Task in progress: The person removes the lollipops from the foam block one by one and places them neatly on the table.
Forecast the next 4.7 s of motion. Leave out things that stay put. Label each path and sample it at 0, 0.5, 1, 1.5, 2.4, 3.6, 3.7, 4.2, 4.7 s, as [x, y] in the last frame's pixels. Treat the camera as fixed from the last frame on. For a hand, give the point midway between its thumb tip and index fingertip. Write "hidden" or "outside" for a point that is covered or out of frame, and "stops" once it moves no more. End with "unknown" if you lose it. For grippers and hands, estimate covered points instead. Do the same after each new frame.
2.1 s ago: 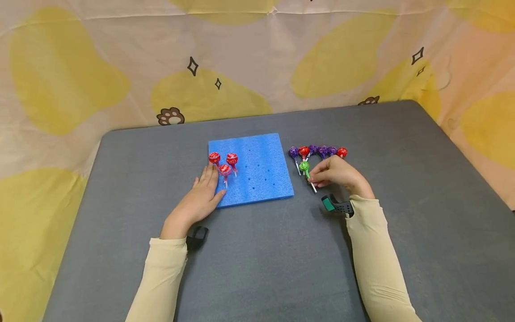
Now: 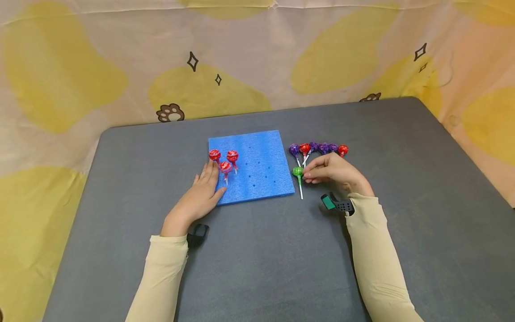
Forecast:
red lollipop: [233, 158] [233, 158] [233, 158] [233, 158] [232, 159] [261, 155] [266, 155] [300, 159] [308, 168]
right hand: [301, 174] [272, 169] [243, 161] [234, 163] [231, 166] [256, 167] [260, 167] [296, 171] [308, 177]

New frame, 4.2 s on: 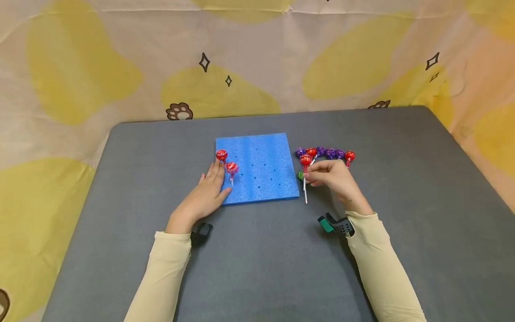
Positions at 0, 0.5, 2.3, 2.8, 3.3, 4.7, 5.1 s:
red lollipop: [306, 163] [314, 172] [314, 181] stops
right hand: [302, 174] [314, 181] [316, 188] [321, 175] [330, 143] [315, 150] [315, 150]

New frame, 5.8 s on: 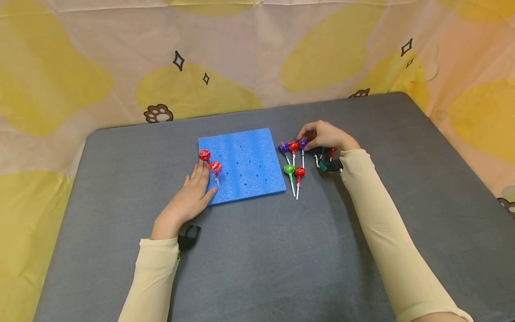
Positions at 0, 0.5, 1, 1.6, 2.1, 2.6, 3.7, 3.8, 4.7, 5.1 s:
pink lollipop: [216, 169] [216, 169] [216, 169] [216, 169] [216, 170] [216, 169] [222, 164] [223, 163] [231, 162] [280, 159]
right hand: [298, 145] [297, 136] [274, 139] [224, 162] [214, 168] [212, 167] [220, 162] [221, 162] [231, 160] [279, 156]

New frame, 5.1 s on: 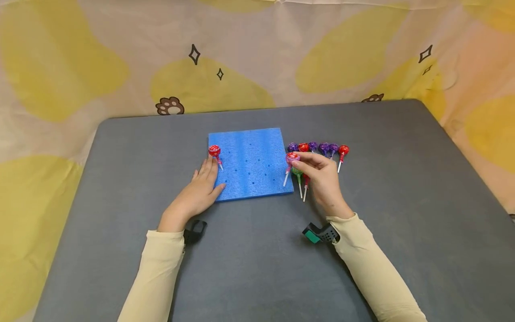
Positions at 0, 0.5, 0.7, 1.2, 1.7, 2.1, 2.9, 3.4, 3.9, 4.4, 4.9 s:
pink lollipop: [291, 160] [318, 159] [320, 162] [321, 166] [318, 169] stops
right hand: [290, 158] [317, 157] [319, 160] [318, 163] [316, 166] [314, 166] [318, 167] [317, 163] [292, 162] [256, 157] [227, 157]

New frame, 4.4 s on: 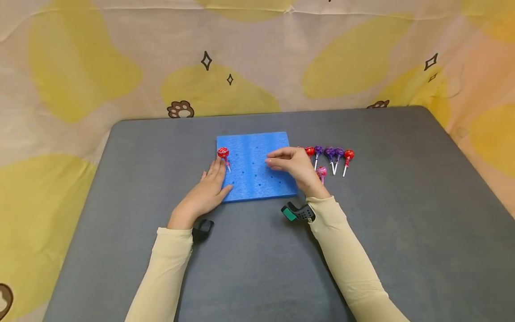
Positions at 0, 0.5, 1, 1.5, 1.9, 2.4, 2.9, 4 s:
red lollipop: [224, 155] [224, 155] [224, 155] [223, 157] [230, 152] [235, 149] [241, 152] hidden
right hand: [264, 159] [235, 159] [224, 160] [221, 163] [226, 159] [230, 157] [236, 161] unknown

